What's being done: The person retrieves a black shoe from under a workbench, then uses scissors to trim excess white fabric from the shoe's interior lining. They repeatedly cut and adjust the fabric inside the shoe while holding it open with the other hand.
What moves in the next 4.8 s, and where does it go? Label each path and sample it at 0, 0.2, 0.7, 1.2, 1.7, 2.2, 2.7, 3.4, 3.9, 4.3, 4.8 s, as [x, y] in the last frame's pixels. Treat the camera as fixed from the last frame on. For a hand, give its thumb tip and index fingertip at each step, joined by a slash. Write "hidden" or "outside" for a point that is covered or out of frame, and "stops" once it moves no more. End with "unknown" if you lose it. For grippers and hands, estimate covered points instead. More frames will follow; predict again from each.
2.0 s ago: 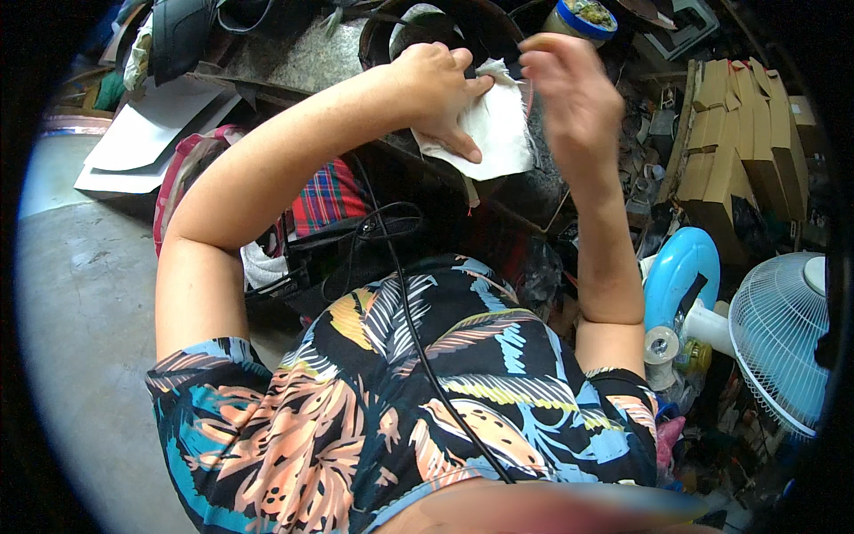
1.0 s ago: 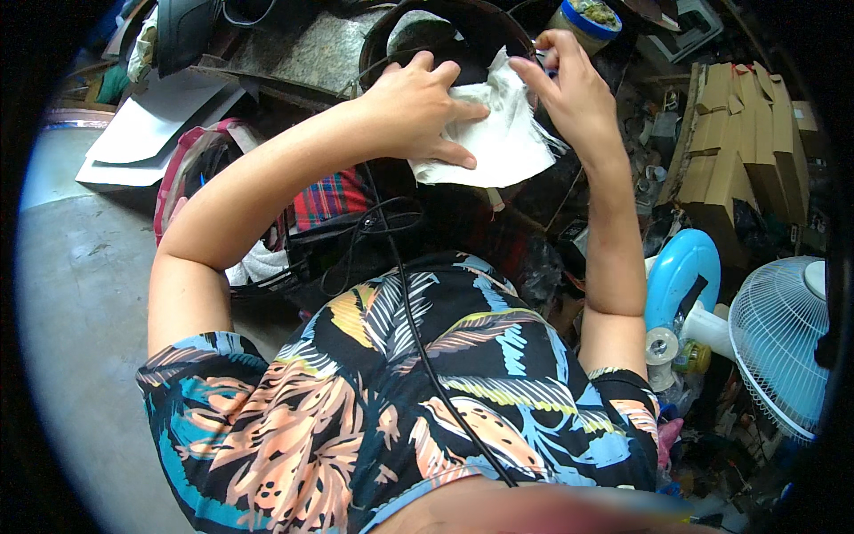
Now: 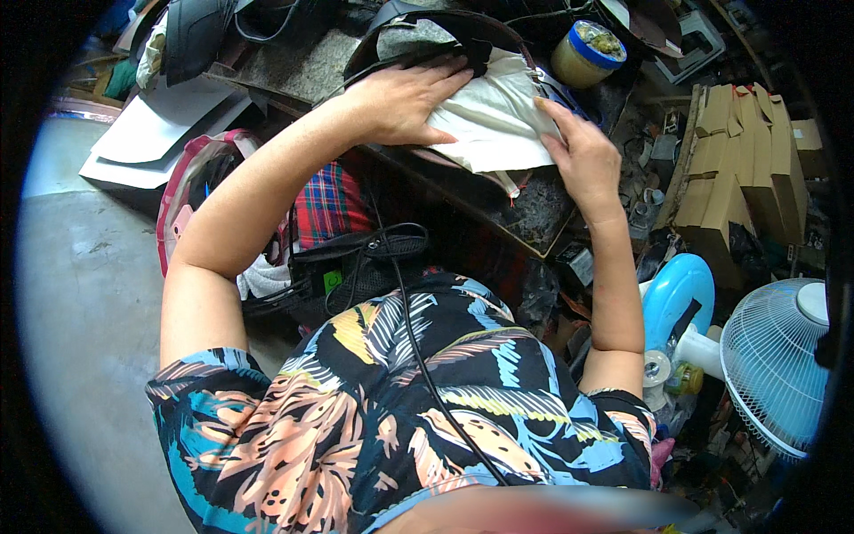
black shoe upper with white fabric lining: [464, 88] [460, 91] [465, 71] [466, 88] [458, 92] [451, 98] [446, 98] [445, 99] [452, 102] [453, 100] [458, 94]
left hand: [443, 134]/[464, 69] [457, 132]/[468, 64] [421, 76]/[465, 50] [424, 84]/[467, 56] [421, 107]/[429, 96] [410, 120]/[418, 102] [408, 105]/[413, 75] [410, 106]/[420, 69] [405, 126]/[399, 117] [400, 134]/[413, 126] [479, 70]/[478, 61]
right hand: [546, 135]/[546, 99] [534, 148]/[535, 104] [482, 130]/[488, 103] [477, 169]/[479, 150] [469, 119]/[469, 106] [446, 130]/[458, 101] [440, 99]/[452, 92] [459, 150]/[460, 143] [477, 118]/[476, 108] [481, 135]/[483, 112] [499, 137]/[494, 121]

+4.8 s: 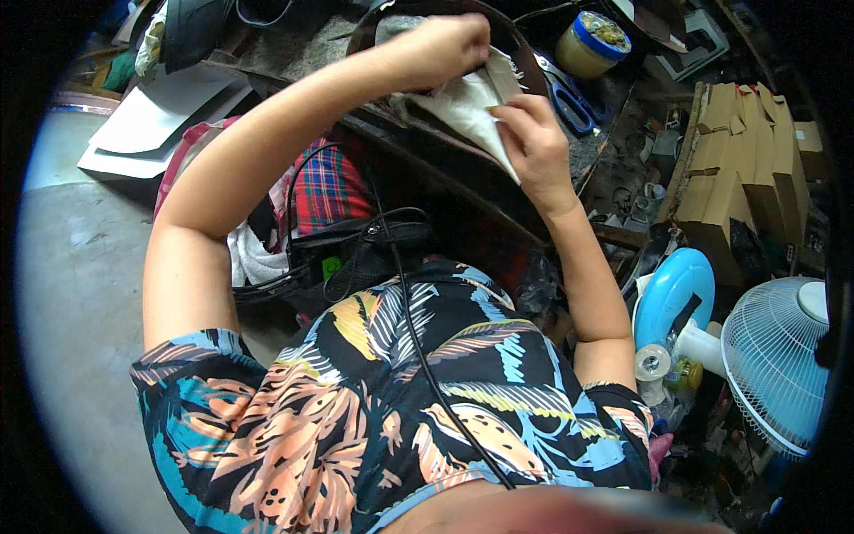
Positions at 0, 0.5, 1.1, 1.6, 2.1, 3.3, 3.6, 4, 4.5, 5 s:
black shoe upper with white fabric lining: [460, 80] [478, 119] [473, 123] [473, 117] [474, 118] [490, 121] [484, 122] [517, 103] [507, 109] [516, 109]
left hand: [482, 56]/[481, 48] [455, 146]/[501, 107] [419, 183]/[509, 127] [478, 152]/[500, 114] [480, 151]/[506, 115] [467, 210]/[534, 156] [471, 247]/[532, 205] [450, 100]/[500, 91] [442, 108]/[454, 99] [463, 113]/[480, 90]
right hand: [502, 124]/[496, 108] [527, 106]/[531, 84] [524, 103]/[537, 91] [520, 117]/[524, 104] [512, 109]/[517, 97] [542, 100]/[589, 63] [555, 94]/[583, 41] [569, 54]/[575, 14] [501, 129]/[495, 107] [491, 148]/[500, 130]

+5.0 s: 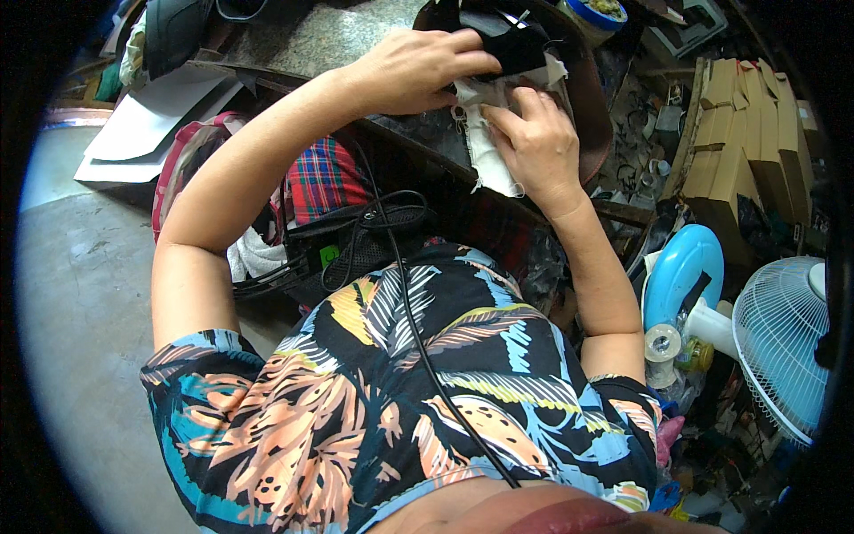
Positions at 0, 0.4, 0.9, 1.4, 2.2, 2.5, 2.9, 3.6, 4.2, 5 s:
left hand: [458, 92]/[474, 68] [446, 97]/[452, 87] [440, 96]/[459, 75] [450, 95]/[455, 87] [455, 84]/[454, 68] [464, 86]/[468, 71] [467, 80]/[462, 70] [470, 81]/[482, 65] [461, 85]/[472, 86] [498, 81]/[487, 66]
right hand: [489, 126]/[497, 108] [483, 139]/[504, 105] [507, 101]/[510, 97] [516, 95]/[516, 95] [491, 126]/[497, 119] [479, 116]/[497, 100] [512, 104]/[514, 105] [490, 133]/[488, 122] [552, 152]/[560, 125] [532, 179]/[526, 155]

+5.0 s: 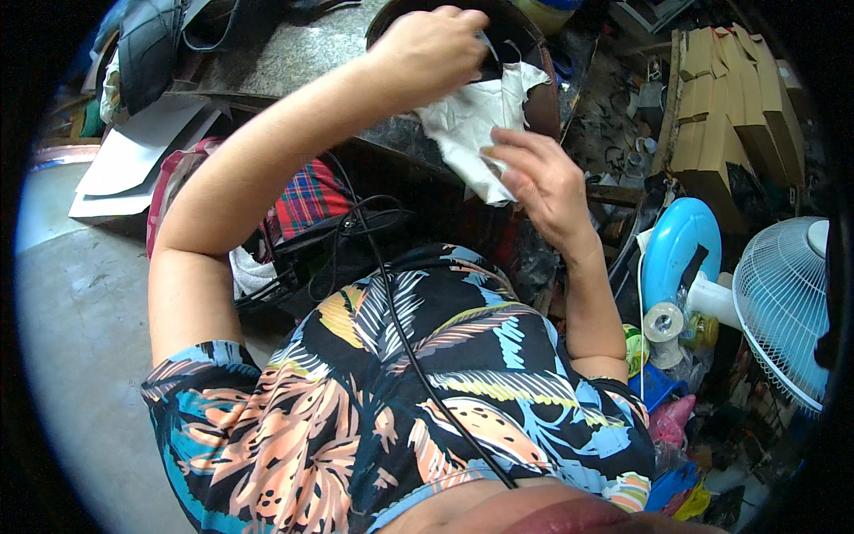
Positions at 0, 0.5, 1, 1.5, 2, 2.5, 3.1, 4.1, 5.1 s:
black shoe upper with white fabric lining: [474, 91] [474, 89] [475, 92] [479, 89] [476, 91] [433, 81] [436, 84] [436, 95] [431, 89]
left hand: [463, 77]/[450, 63] [479, 157]/[518, 120] [473, 154]/[503, 92] [455, 145]/[510, 114] [388, 68]/[407, 30] [450, 93]/[467, 67] [443, 106]/[479, 90] [437, 111]/[469, 96] [450, 112]/[480, 89]
right hand: [505, 169]/[497, 147] [520, 80]/[540, 61] [535, 76]/[549, 82] [559, 74]/[572, 85] [559, 69]/[572, 81] [511, 92]/[530, 97] [496, 104]/[496, 90] [513, 87]/[513, 78] [484, 73]/[489, 63]

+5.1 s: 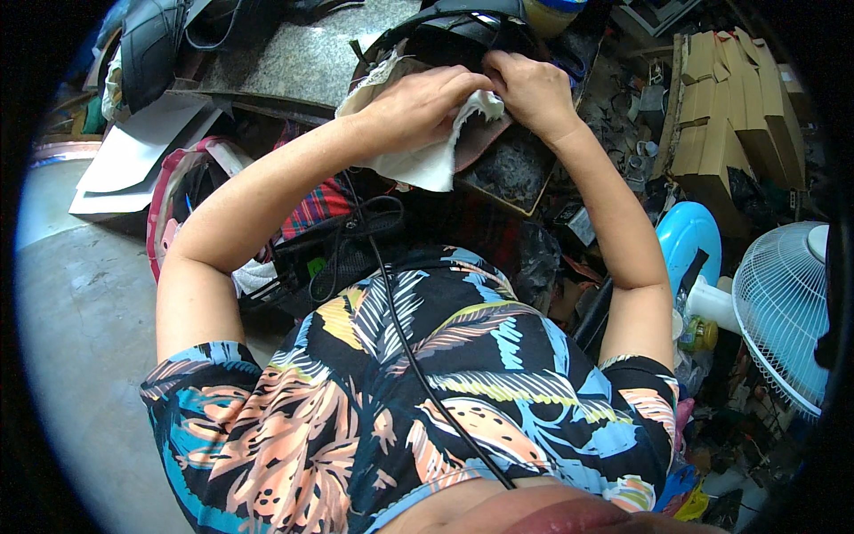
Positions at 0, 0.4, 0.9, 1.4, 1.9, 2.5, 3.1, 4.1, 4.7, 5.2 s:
black shoe upper with white fabric lining: [434, 91] [436, 90] [463, 84] [455, 86] [455, 85] [440, 96] [447, 66] [439, 89] [437, 100] [435, 104]
blue-handled scissors: [556, 64] [556, 64] [556, 64] [556, 64] [546, 66] [569, 145] [536, 158] [530, 146] [523, 130] [512, 134]
left hand: [452, 114]/[482, 91] [465, 135]/[497, 117] [423, 77]/[444, 60] [469, 62]/[499, 46] [472, 69]/[477, 56] [441, 64]/[444, 55] [416, 5]/outside [448, 45]/[486, 51] [454, 65]/[473, 62] [455, 67]/[467, 60]
right hand: [487, 75]/[492, 65] [511, 74]/[508, 64] [523, 51]/[507, 43] [489, 131]/[487, 114] [561, 73]/[562, 55] [568, 171]/[583, 155] [535, 167]/[572, 152] [528, 163]/[566, 147] [528, 155]/[572, 145] [521, 162]/[555, 144]

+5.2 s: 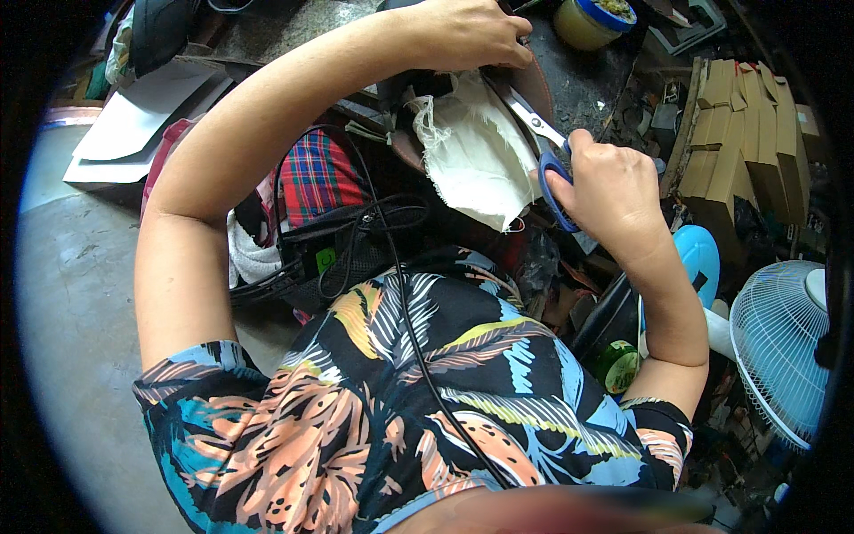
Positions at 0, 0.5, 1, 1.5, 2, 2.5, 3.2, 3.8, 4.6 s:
blue-handled scissors: [548, 144] [552, 152] [553, 149] [585, 102] [587, 113] [590, 125] stops
left hand: [491, 64]/[503, 59] [495, 62]/[503, 58] [486, 63]/[500, 57] [490, 24]/[500, 14] [459, 129]/[493, 93] [495, 180]/[525, 111] [500, 58]/[509, 39] [499, 47]/[489, 39] [517, 56]/[507, 38]
right hand: [548, 173]/[584, 159] [540, 163]/[580, 172] [545, 163]/[573, 170] [598, 121]/[614, 111] [507, 52]/[495, 42] [505, 38]/[496, 31] [524, 57]/[537, 51] [530, 62]/[541, 60] [493, 122]/[511, 74]

